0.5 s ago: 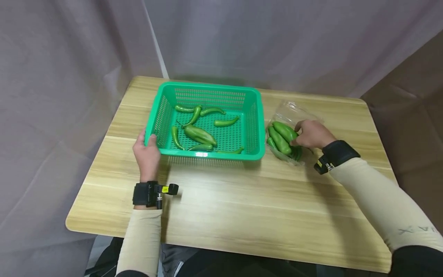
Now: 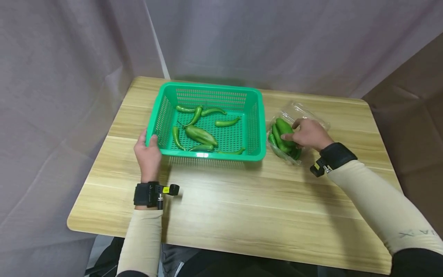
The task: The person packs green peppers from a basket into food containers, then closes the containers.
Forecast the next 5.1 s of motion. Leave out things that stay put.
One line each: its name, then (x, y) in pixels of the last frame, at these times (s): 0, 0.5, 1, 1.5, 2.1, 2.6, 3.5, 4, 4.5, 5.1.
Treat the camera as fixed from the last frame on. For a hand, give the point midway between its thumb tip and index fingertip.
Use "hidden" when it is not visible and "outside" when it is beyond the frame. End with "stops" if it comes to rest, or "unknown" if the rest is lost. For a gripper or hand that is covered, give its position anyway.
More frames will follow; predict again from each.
small slender green pepper: (226, 122) (226, 122) (226, 122) (226, 122) (226, 122) (226, 122) (226, 122) (220, 130) (223, 123) (226, 121)
right hand: (293, 133) (297, 136) (300, 140) (301, 141) (301, 131) (285, 107) (230, 119) (230, 127) (235, 121) (236, 125)

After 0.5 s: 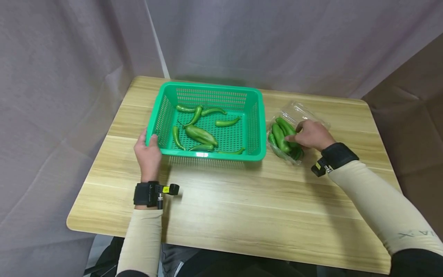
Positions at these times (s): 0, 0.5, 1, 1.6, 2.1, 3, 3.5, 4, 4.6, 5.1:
large green pepper: (289, 132) (289, 131) (290, 131) (280, 136) stops
small slender green pepper: (227, 122) (227, 122) (227, 122) (227, 122) (227, 122) (227, 122) (220, 130) (223, 123) (227, 121) (234, 120)
right hand: (297, 136) (300, 140) (301, 141) (301, 131) (285, 107) (230, 119) (230, 127) (235, 121) (237, 125) (246, 123)

